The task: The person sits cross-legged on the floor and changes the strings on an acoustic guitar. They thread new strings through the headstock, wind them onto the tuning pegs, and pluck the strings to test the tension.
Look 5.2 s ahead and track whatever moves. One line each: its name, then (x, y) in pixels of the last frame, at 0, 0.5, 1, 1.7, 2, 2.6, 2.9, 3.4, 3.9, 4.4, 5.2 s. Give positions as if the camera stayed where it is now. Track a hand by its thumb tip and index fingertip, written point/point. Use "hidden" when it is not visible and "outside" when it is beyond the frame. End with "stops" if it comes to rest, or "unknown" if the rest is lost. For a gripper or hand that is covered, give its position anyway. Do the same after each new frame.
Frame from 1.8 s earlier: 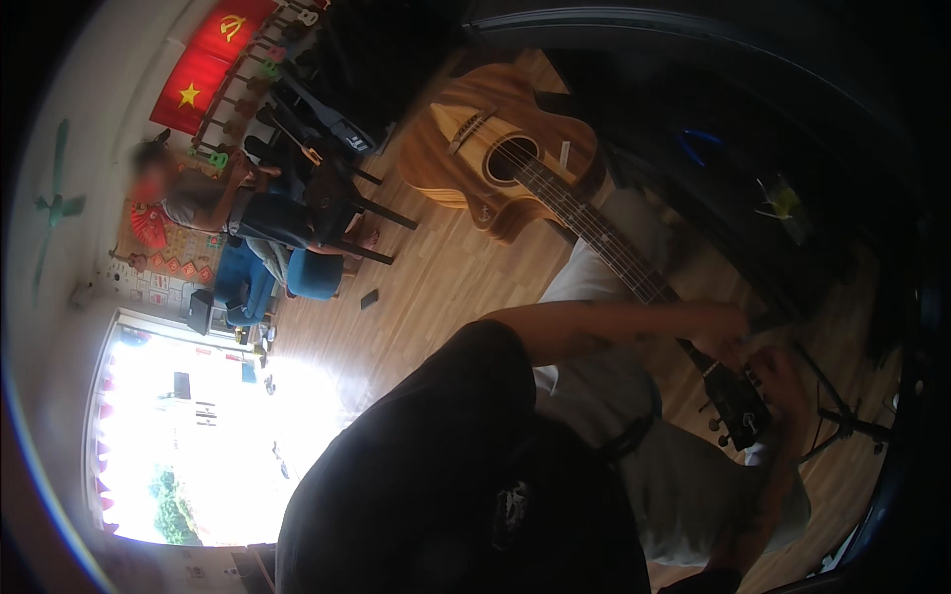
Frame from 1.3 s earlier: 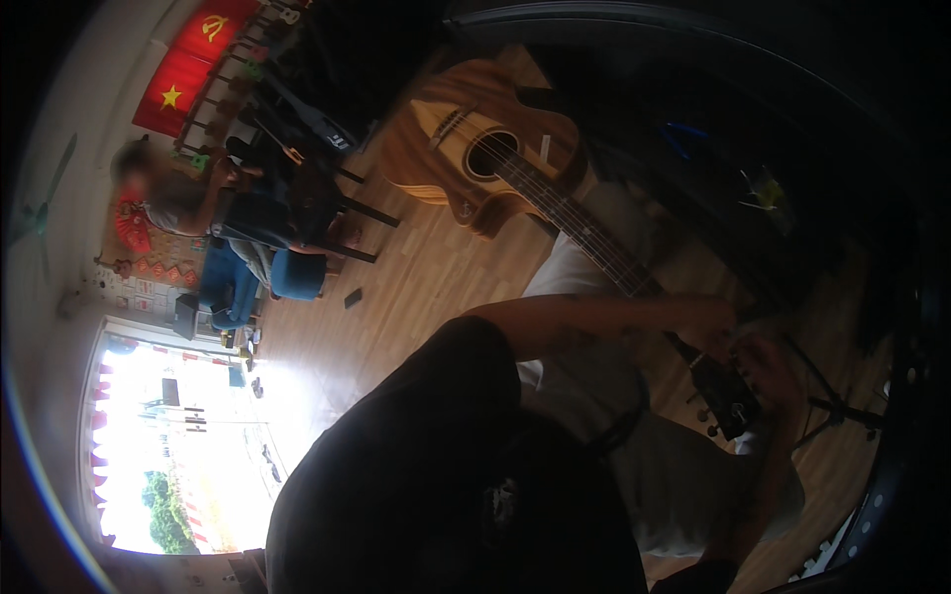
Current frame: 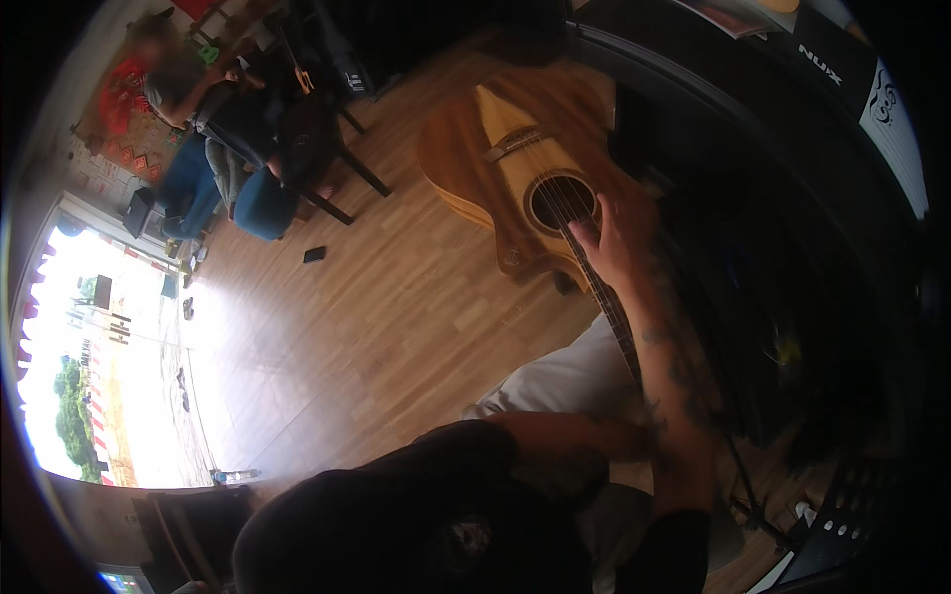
wooden acoustic guitar: (565, 215) (587, 223) (578, 214) (659, 307) (661, 310) (668, 316) (652, 289) (642, 281) (660, 304) (669, 315) (669, 318)
left hand: (680, 467)/(686, 454) (697, 490)/(711, 477) (691, 473)/(700, 456) (693, 470)/(694, 447) stops
right hand: (573, 222)/(602, 190) (753, 373)/(753, 367) (694, 470)/(700, 454) (709, 466)/(697, 464) (710, 459)/(699, 467) (701, 474)/(699, 467) (710, 469)/(707, 467) (706, 472)/(700, 465) (705, 462)/(705, 459) (710, 468)/(706, 460) (701, 473)/(699, 463)

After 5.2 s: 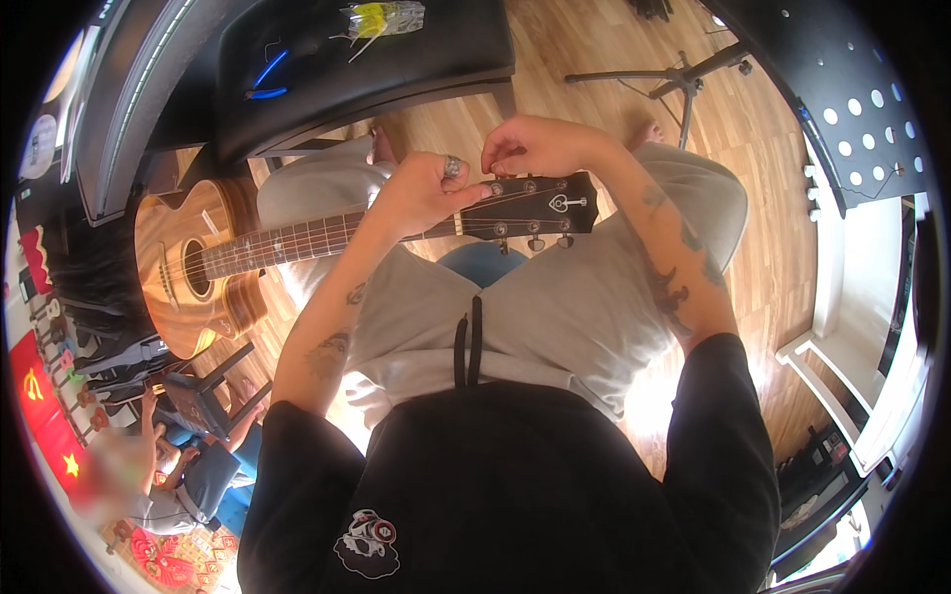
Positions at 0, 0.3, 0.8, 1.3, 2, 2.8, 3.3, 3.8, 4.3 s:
right hand: (502, 172)/(490, 170) (495, 163)/(490, 161) (496, 172)/(492, 171) (497, 159)/(509, 165) (496, 175)/(498, 180) (520, 168)/(506, 170) (499, 166)/(507, 172) (498, 157)/(509, 162) (488, 163)/(470, 158)

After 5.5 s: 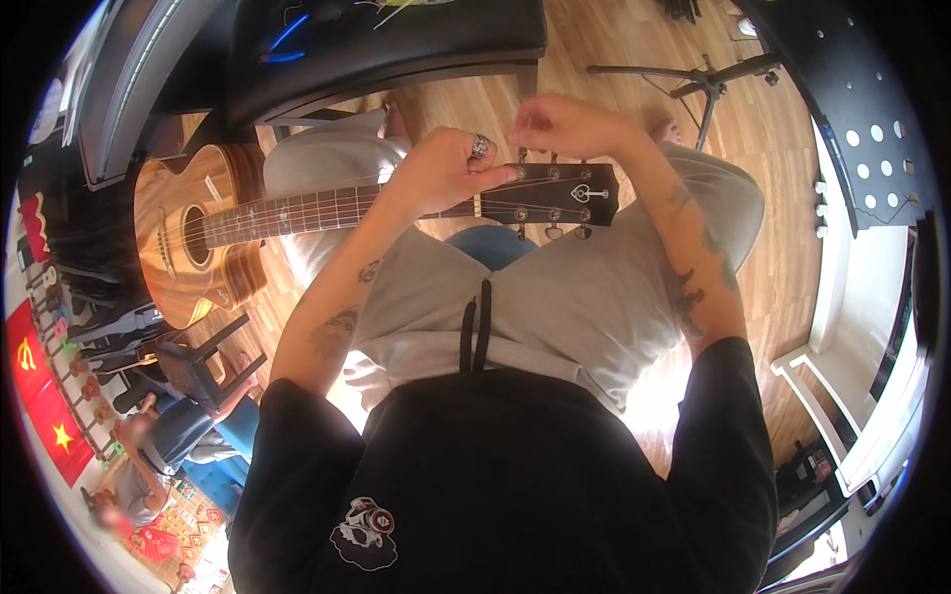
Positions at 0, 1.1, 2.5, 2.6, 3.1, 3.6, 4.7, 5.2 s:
right hand: (511, 144)/(525, 153) (512, 154)/(516, 158) (527, 145)/(522, 149) (525, 153)/(529, 158) (516, 158)/(517, 154) (531, 155)/(521, 158) (526, 155)/(524, 155) (526, 161)/(518, 169)

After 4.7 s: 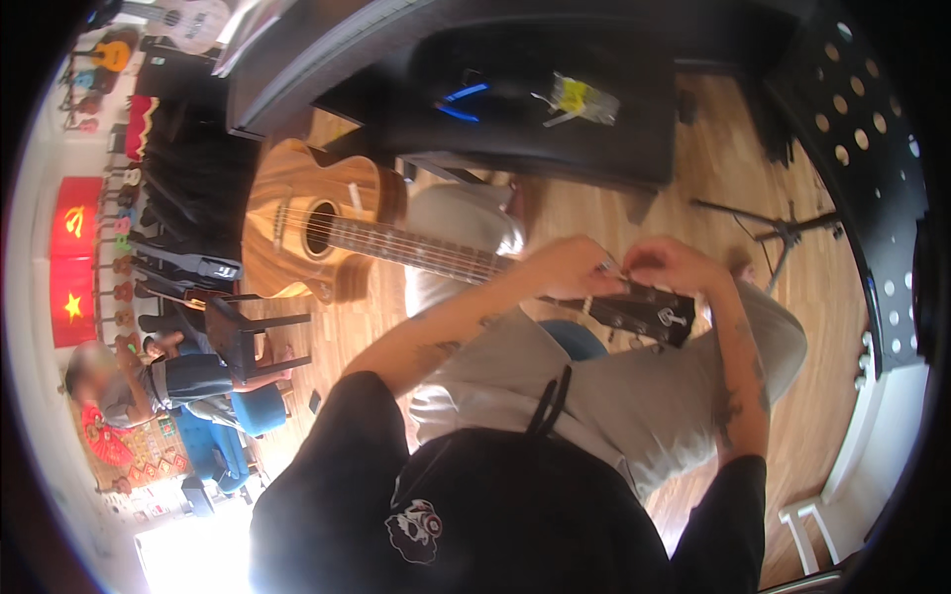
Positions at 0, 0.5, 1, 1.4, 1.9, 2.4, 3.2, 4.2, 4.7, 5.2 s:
wooden acoustic guitar: (346, 235) (350, 235) (347, 237) (362, 240) (382, 242) (383, 242) (378, 240) (340, 236) (361, 235) (372, 235)
left hand: (620, 286)/(582, 274) (616, 288)/(577, 273) (615, 288)/(587, 288) (602, 282)/(575, 282) (564, 274)/(575, 260) (561, 270)/(566, 262) (565, 274)/(565, 269) (580, 275)/(579, 270) (577, 278)/(574, 273) (573, 275)/(571, 272)
right hand: (631, 271)/(628, 270) (629, 275)/(621, 280) (624, 265)/(629, 275) (615, 261)/(632, 273) (617, 264)/(610, 251) (621, 265)/(618, 262) (624, 265)/(613, 259) (626, 271)/(630, 273) (629, 267)/(625, 262) (627, 256)/(628, 261)

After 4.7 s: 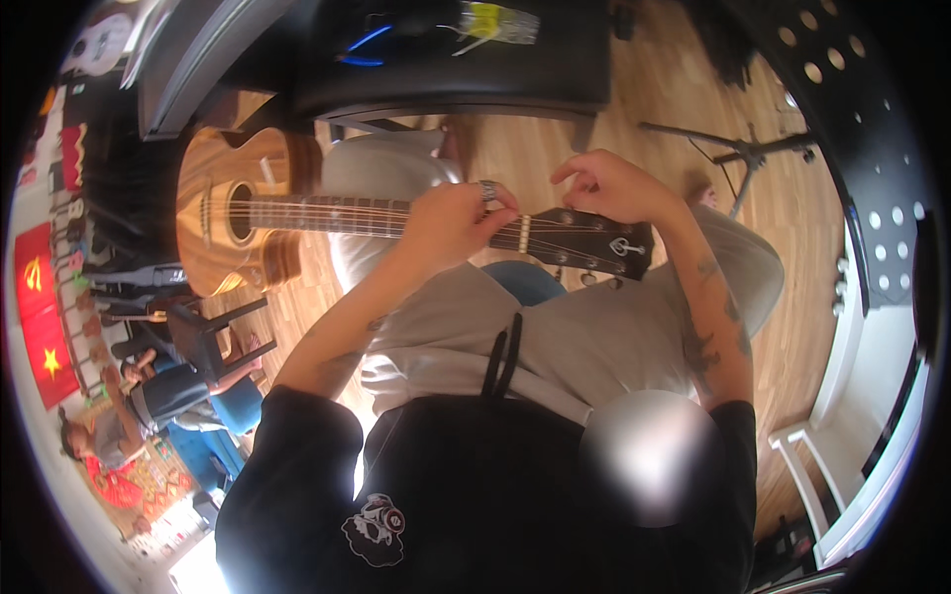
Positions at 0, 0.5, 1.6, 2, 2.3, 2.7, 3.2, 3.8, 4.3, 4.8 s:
left hand: (510, 218)/(507, 213) (506, 215)/(504, 212) (519, 216)/(519, 211) (510, 217)/(510, 212) (508, 216)/(508, 214) (501, 221)/(511, 217) (498, 253)/(508, 229) (493, 255)/(508, 226) (496, 251)/(522, 225) (494, 247)/(516, 220)

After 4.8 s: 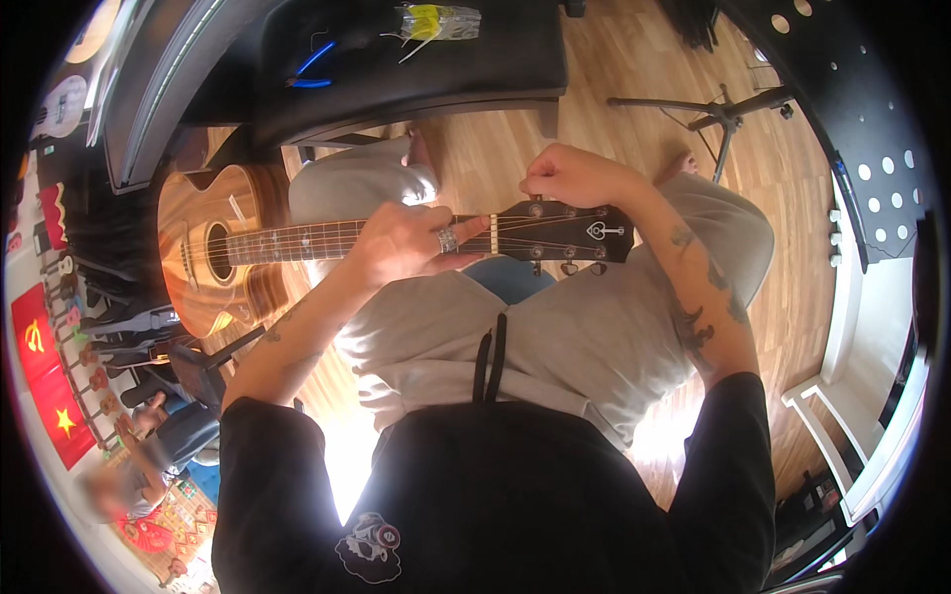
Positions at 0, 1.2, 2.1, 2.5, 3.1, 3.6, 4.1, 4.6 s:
metal guitar tuning peg: (536, 195) (531, 193) (532, 186) (540, 188) (559, 178) (544, 181) stops
left hand: (469, 253)/(486, 223) (468, 251)/(481, 221) (470, 244)/(478, 213) (472, 254)/(480, 217) (487, 246)/(494, 219) (477, 251)/(489, 210) (468, 251)/(480, 215) (468, 247)/(478, 217)
right hand: (526, 189)/(541, 203) (525, 192)/(529, 194) (535, 187)/(528, 185) (537, 192)/(541, 189) (548, 178)/(553, 178) (545, 182)/(538, 182) (548, 192)/(538, 189) (531, 173)/(508, 152)

